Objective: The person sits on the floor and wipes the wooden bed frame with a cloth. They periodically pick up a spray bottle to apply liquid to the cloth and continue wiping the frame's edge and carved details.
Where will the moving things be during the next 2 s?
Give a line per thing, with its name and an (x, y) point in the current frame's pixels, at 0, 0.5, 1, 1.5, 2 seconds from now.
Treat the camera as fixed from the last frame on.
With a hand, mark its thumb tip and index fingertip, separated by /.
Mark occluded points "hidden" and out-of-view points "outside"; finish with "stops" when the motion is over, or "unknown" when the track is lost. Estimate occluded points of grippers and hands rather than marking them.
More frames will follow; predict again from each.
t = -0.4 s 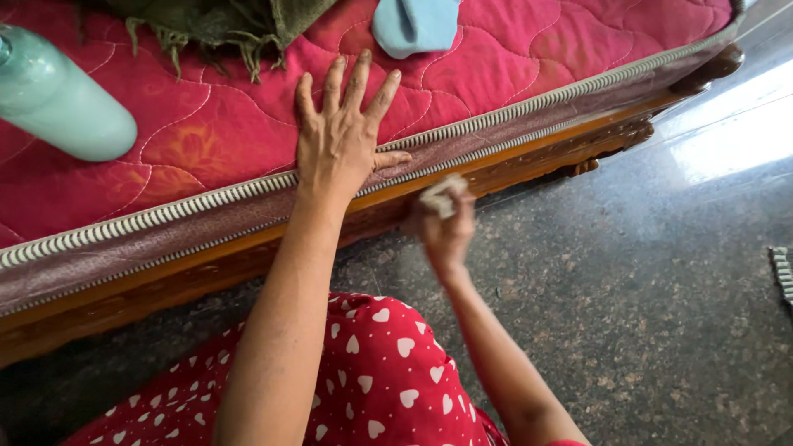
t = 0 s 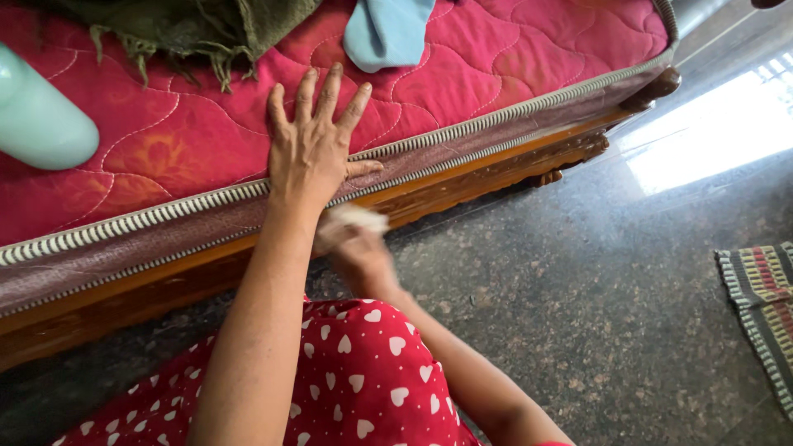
crumpled beige cloth: (352, 222) (485, 183) (457, 168) (610, 110) (603, 129)
left hand: (381, 170)/(367, 79) (381, 172)/(367, 78) (384, 171)/(370, 75) (385, 167)/(369, 74) (375, 177)/(366, 100)
right hand: (356, 242)/(345, 226) (483, 186)/(486, 179) (448, 191)/(449, 176) (585, 118)/(588, 106) (578, 134)/(575, 127)

